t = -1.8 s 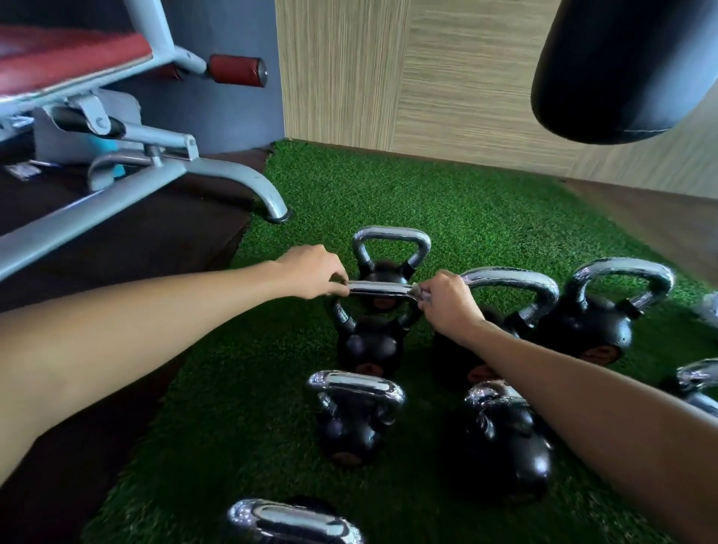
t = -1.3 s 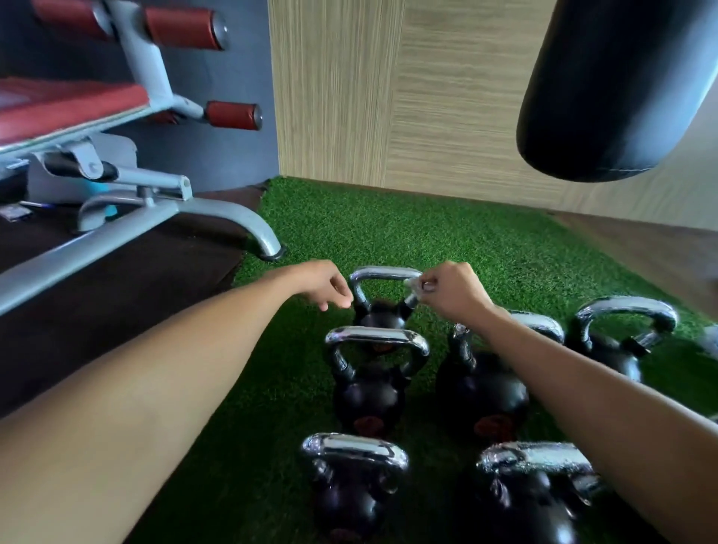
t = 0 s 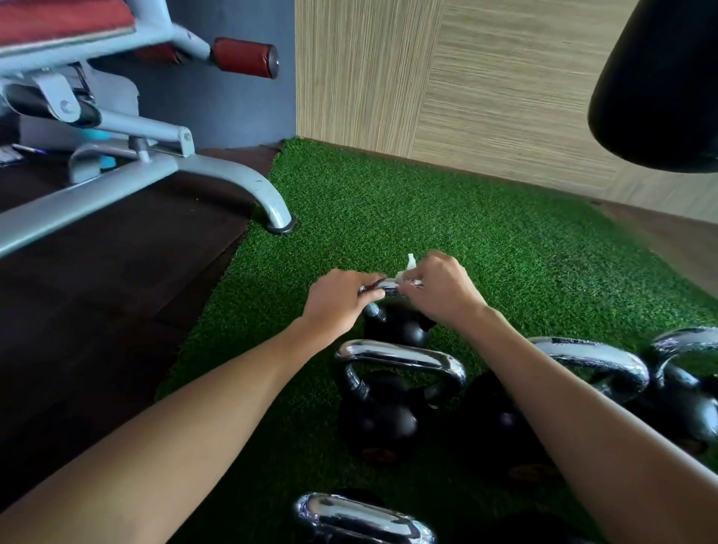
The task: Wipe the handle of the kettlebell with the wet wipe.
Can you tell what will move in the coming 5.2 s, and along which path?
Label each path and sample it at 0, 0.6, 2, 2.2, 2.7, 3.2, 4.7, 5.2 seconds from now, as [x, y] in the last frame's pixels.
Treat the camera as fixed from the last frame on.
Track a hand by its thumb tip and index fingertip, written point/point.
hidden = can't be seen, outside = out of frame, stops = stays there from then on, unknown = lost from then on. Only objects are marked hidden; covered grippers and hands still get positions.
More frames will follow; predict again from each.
white wet wipe: [406, 269] [390, 291] [450, 311] [461, 266] [405, 240] [380, 242] [386, 282] [390, 285]
black kettlebell with chrome handle: [396, 315] [396, 319] [399, 315] [400, 309] [403, 307] [401, 304] [405, 309] [416, 310]
left hand: [385, 286]/[384, 269] [380, 289]/[380, 273] [372, 286]/[371, 270] [383, 274]/[381, 262] [406, 223]/[404, 260] [381, 247]/[368, 242] [383, 284]/[374, 277] [385, 285]/[376, 291]
right hand: [399, 278]/[401, 277] [394, 288]/[394, 287] [443, 310]/[445, 298] [456, 271]/[460, 263] [408, 241]/[411, 236] [419, 274]/[419, 252] [425, 280]/[443, 293] [456, 310]/[459, 310]

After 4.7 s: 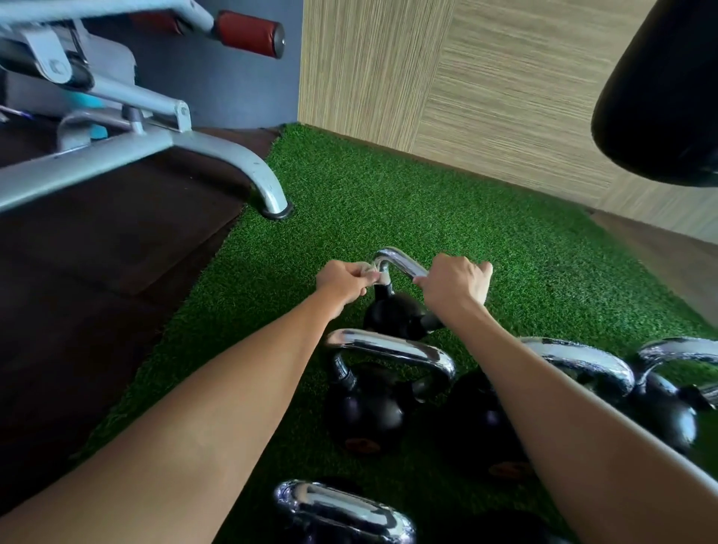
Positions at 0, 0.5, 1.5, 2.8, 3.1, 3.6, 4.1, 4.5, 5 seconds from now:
white wet wipe: [380, 274] [384, 277] [435, 286] [432, 269] [445, 255] [473, 267] [471, 275] [450, 258] [403, 274]
black kettlebell with chrome handle: [398, 301] [409, 302] [416, 303] [418, 304] [418, 304] [423, 304] [411, 302] [410, 306] [393, 304]
left hand: [377, 275]/[369, 267] [379, 276]/[370, 282] [426, 283]/[412, 284] [428, 272]/[424, 268] [441, 267]/[445, 260] [474, 298]/[404, 246] [443, 303]/[408, 267] [436, 308]/[424, 250] [397, 305]/[373, 236]
right hand: [421, 273]/[437, 287] [449, 305]/[453, 305] [447, 285]/[456, 302] [432, 289]/[439, 257] [446, 266]/[449, 257] [479, 271]/[486, 265] [475, 278]/[483, 272] [453, 258]/[459, 258] [404, 279]/[415, 279]

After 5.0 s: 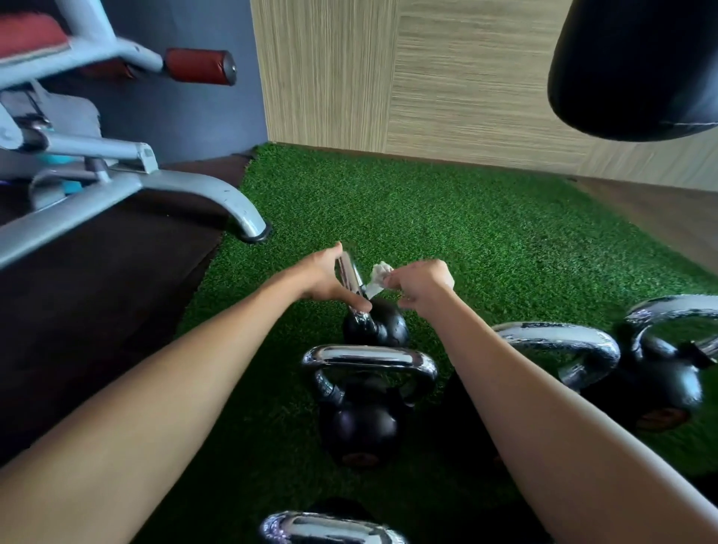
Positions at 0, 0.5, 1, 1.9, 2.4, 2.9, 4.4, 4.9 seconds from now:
white wet wipe: [378, 278] [381, 285] [369, 273] [348, 330] [352, 332] hidden [403, 291] [419, 285]
black kettlebell with chrome handle: [370, 311] [366, 311] [375, 313] [356, 311] [356, 313] [357, 317] [372, 312] [393, 311]
left hand: [371, 312]/[343, 246] [360, 329]/[346, 250] [357, 329]/[356, 247] [343, 332]/[336, 251] [344, 335]/[337, 255] [343, 337]/[335, 255] [373, 327]/[369, 243] [370, 260]/[408, 250]
right hand: [379, 283]/[391, 281] [376, 289]/[386, 293] [364, 270]/[367, 265] [350, 336]/[349, 324] [358, 330]/[354, 329] [348, 324]/[343, 322] [398, 287]/[402, 289] [410, 287]/[416, 290]

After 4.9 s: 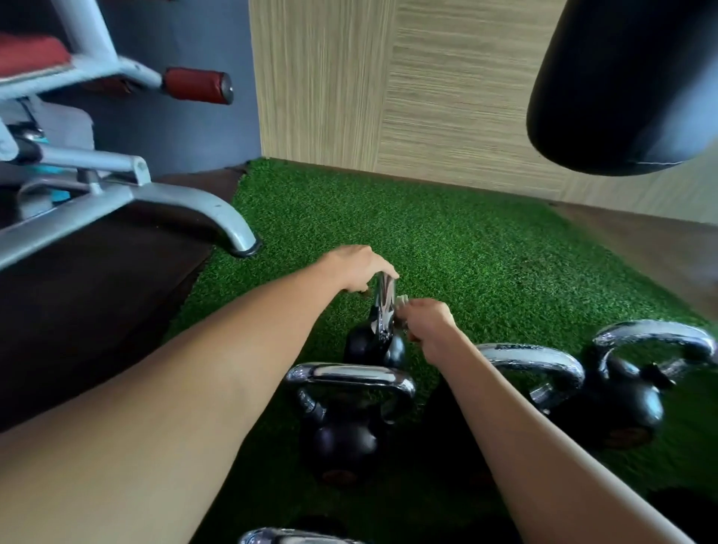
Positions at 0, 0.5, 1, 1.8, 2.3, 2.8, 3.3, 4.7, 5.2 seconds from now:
white wet wipe: [402, 305] [392, 310] [408, 289] [491, 317] [499, 349] [544, 351] [589, 376] [564, 326] [491, 350]
larger black kettlebell with chrome handle: [494, 413] [494, 413] [494, 413] [494, 413] [500, 419] [504, 421] [512, 426] [546, 459] [518, 435]
left hand: [356, 280]/[393, 271] [359, 271]/[392, 272] [344, 293]/[341, 281] [471, 362]/[464, 337] [490, 378]/[466, 356] [483, 373]/[464, 344] [488, 377]/[474, 344] [579, 349]/[547, 320] [505, 350]/[475, 328]
right hand: [393, 307]/[399, 309] [377, 325]/[393, 325] [409, 296]/[403, 288] [489, 319]/[489, 300] [511, 360]/[502, 346] [545, 361]/[547, 343] [586, 378]/[583, 370] [563, 337]/[558, 334] [531, 372]/[525, 343]

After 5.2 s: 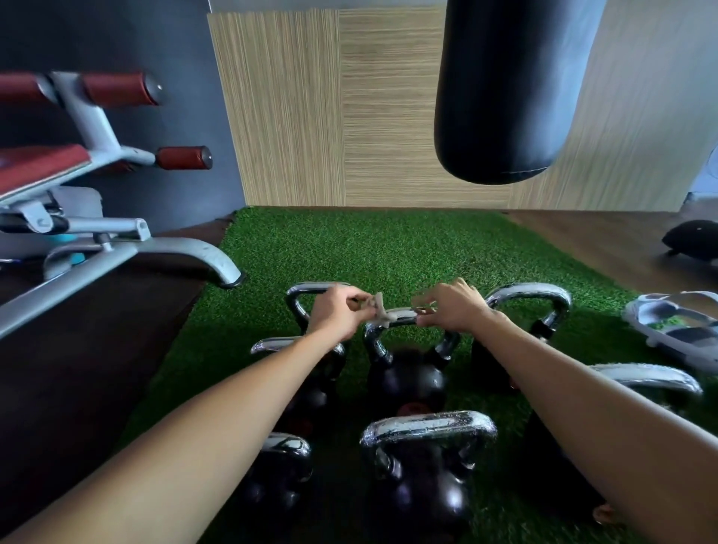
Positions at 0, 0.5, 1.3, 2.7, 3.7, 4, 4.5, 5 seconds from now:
white wet wipe: [379, 308] [385, 315] [392, 329] [376, 319] [410, 310] [413, 307] [449, 366] [442, 373]
larger black kettlebell with chrome handle: [408, 366] [411, 364] [423, 368] [412, 363] [420, 361] [421, 363] [426, 358] [426, 359]
left hand: [384, 305]/[371, 297] [373, 311]/[378, 310] [398, 328]/[395, 322] [375, 321]/[377, 315] [420, 312]/[409, 314] [425, 312]/[411, 311] [459, 377]/[446, 367] [448, 387]/[440, 376]
right hand: [414, 322]/[413, 305] [418, 325]/[419, 312] [454, 334]/[451, 314] [447, 338]/[460, 344] [443, 348]/[460, 351] [443, 349]/[461, 357] [453, 349]/[460, 361] [452, 347]/[456, 352]

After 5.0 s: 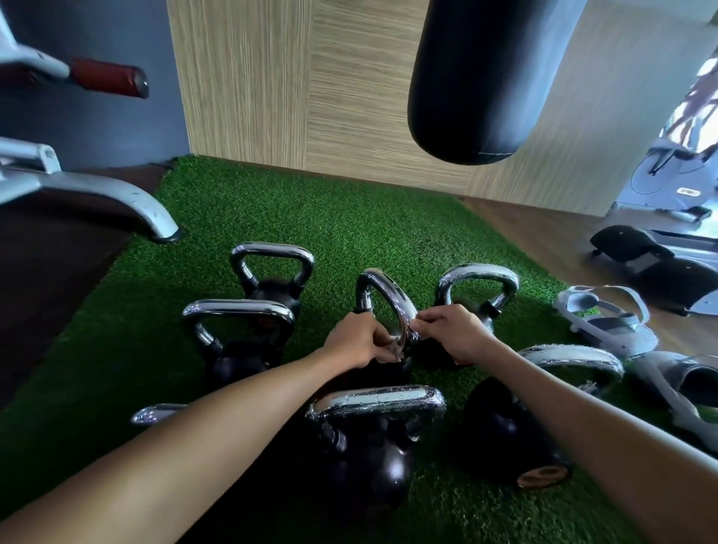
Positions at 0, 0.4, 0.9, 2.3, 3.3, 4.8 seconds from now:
white wet wipe: [395, 347] [405, 294] [450, 301] [404, 300] [391, 300] [381, 314]
left hand: [400, 360]/[393, 349] [411, 304]/[407, 294] [440, 312]/[381, 277] [378, 325]/[388, 277] [380, 325]/[390, 276] [387, 327]/[393, 276]
right hand: [408, 321]/[412, 326] [410, 306]/[411, 291] [453, 311]/[461, 306] [399, 304]/[407, 308] [389, 304]/[397, 306] [378, 324]/[379, 326]

